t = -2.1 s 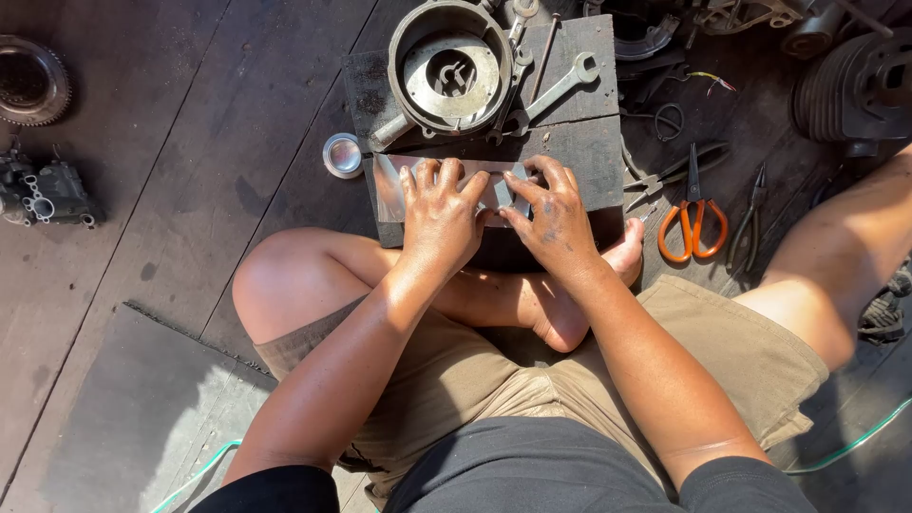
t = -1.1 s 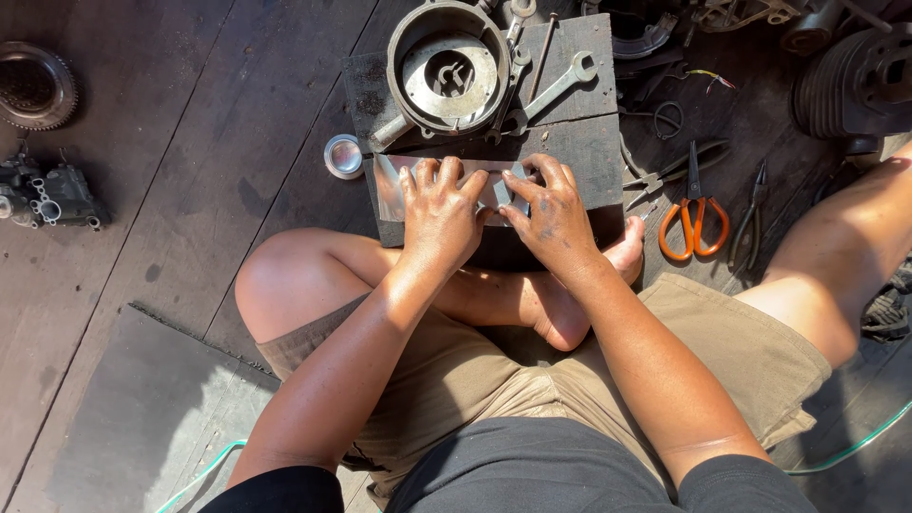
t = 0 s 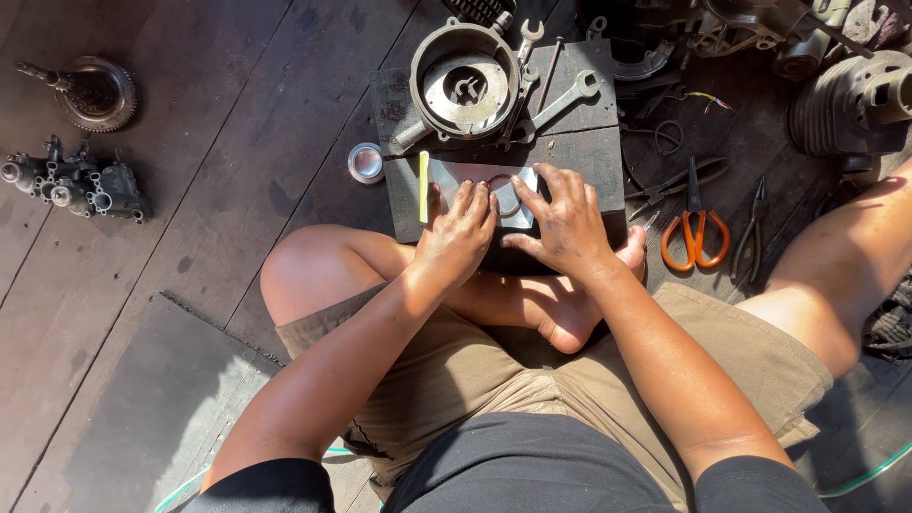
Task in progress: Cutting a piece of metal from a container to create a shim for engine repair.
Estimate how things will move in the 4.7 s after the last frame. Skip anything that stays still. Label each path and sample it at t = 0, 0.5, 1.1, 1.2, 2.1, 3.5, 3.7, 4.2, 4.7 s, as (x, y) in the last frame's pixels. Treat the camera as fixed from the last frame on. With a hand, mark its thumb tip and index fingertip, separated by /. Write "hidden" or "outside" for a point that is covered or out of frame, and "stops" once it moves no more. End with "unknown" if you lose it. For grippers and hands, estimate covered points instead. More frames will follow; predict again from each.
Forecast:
printed metal sheet cut from a can: (477, 192) (480, 188) (501, 235) (503, 235) (477, 198) (461, 202) stops
left hand: (484, 220)/(494, 194) (488, 217)/(499, 197) (502, 231)/(502, 200) (505, 228)/(501, 196) (472, 188)/(475, 166) (495, 217)/(507, 189) (494, 217)/(508, 180) (501, 218)/(512, 194) (500, 251)/(523, 197)
right hand: (506, 240)/(515, 180) (518, 220)/(520, 200) (521, 220)/(529, 220) (527, 218)/(533, 221) (527, 196)/(544, 195) (520, 218)/(526, 180) (519, 219)/(529, 177) (523, 219)/(529, 180) (526, 219)/(528, 178)

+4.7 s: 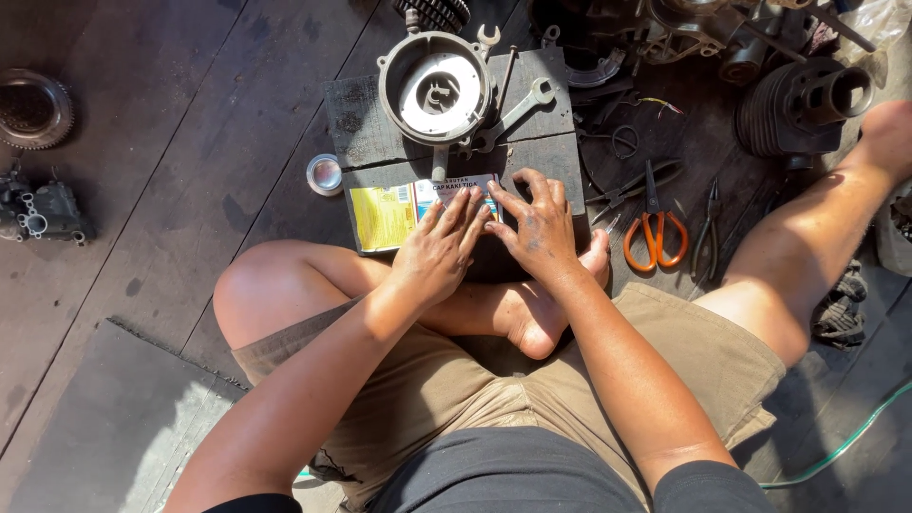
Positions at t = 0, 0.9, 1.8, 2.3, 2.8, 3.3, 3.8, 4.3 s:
printed metal sheet cut from a can: (425, 211) (421, 213) (430, 222) stops
large open-end wrench: (514, 114) (514, 114) (531, 159) (527, 213) (519, 218) stops
left hand: (467, 261)/(486, 206) (481, 288)/(483, 206) (499, 285)/(496, 208) (501, 282)/(500, 210) stops
right hand: (490, 227)/(490, 187) (493, 228)/(486, 187) (548, 177)/(547, 154) (530, 240)/(525, 202) (527, 237)/(516, 206) (532, 229)/(515, 196) (531, 222)/(516, 196) (523, 221)/(506, 196)

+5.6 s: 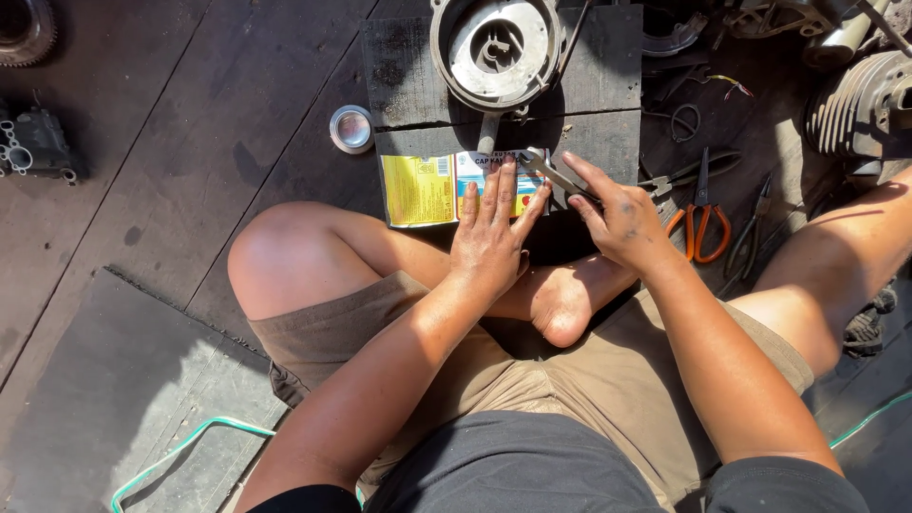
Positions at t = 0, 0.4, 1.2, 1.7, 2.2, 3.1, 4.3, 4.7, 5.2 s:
printed metal sheet cut from a can: (463, 188) (467, 188) (467, 186) (466, 185) (469, 185) (469, 182) (473, 179) stops
large open-end wrench: (561, 180) (552, 193) (571, 167) (585, 164) (572, 180) (569, 164) (565, 164) (563, 164) (568, 146)
right hand: (573, 196)/(563, 155) (536, 211)/(536, 161) (581, 185)/(580, 139) (593, 177)/(581, 144) (574, 189)/(561, 162) (580, 179)/(563, 145) (576, 174)/(562, 153) (572, 176)/(557, 154) (578, 168)/(564, 133)

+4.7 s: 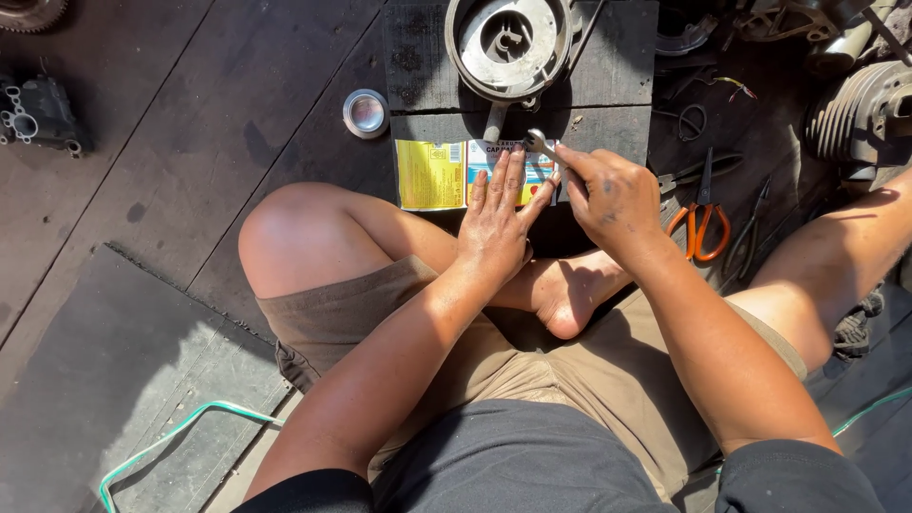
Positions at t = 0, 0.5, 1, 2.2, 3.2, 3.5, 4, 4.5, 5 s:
large open-end wrench: (564, 164) (571, 146) (568, 171) (585, 174) (599, 170) (578, 178) (591, 158) (580, 181) (560, 200)
left hand: (519, 240)/(553, 174) (521, 239)/(554, 173) (519, 238)/(554, 171) (513, 234)/(553, 170) (510, 234)/(555, 167) (509, 234)/(555, 168) (511, 229)/(556, 167) (513, 227)/(548, 171) (515, 229)/(535, 183)
right hand: (573, 175)/(559, 153) (580, 167)/(568, 132) (576, 183)/(562, 153) (599, 177)/(586, 167) (605, 181)/(593, 157) (587, 190)/(577, 161) (599, 174)/(592, 137) (548, 189)/(567, 133) (537, 207)/(551, 166)

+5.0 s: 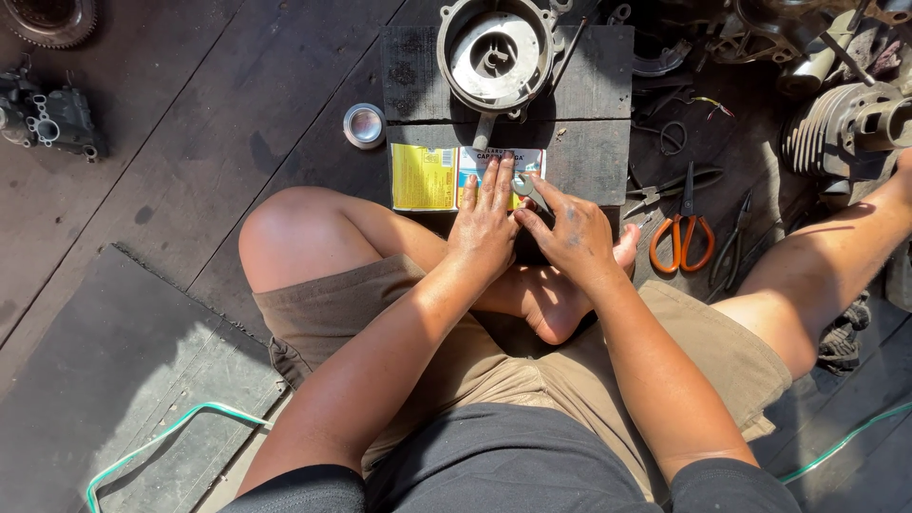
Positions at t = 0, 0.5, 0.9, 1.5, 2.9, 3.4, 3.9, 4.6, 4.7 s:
large open-end wrench: (543, 208) (553, 190) (529, 171) (529, 168) (545, 160) (553, 159) (551, 159) (560, 154) (558, 166)
left hand: (505, 240)/(523, 197) (508, 250)/(527, 195) (512, 254)/(521, 200) (515, 238)/(524, 199) (529, 223)/(543, 187) (530, 226)/(542, 190) stops
right hand: (521, 214)/(534, 178) (534, 196)/(536, 166) (528, 195)/(537, 172) (531, 195)/(539, 172) (558, 168)/(530, 150) (566, 165)/(544, 146) (563, 167)/(537, 145) (571, 163)/(551, 141) (566, 172)/(545, 153)

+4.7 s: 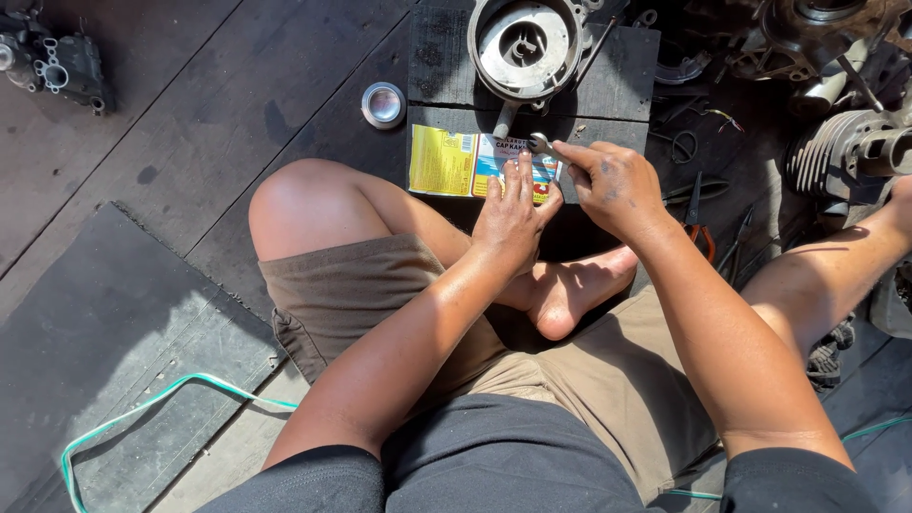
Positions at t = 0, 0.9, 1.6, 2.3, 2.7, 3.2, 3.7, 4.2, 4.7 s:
large open-end wrench: (569, 161) (576, 169) (579, 149) (578, 178) (579, 184) (592, 187) (584, 186) (577, 195) (577, 202)
left hand: (531, 227)/(551, 184) (526, 229)/(551, 183) (526, 226)/(551, 184) (523, 224)/(550, 183) (518, 230)/(549, 181) (511, 234)/(550, 182) (510, 246)/(549, 182) stops
right hand: (576, 168)/(557, 148) (581, 174)/(566, 150) (583, 160)/(566, 135) (581, 188)/(570, 160) (583, 196)/(575, 167) (589, 202)/(589, 166) (587, 200)/(585, 169) (578, 204)/(573, 185) (578, 205)/(570, 187)

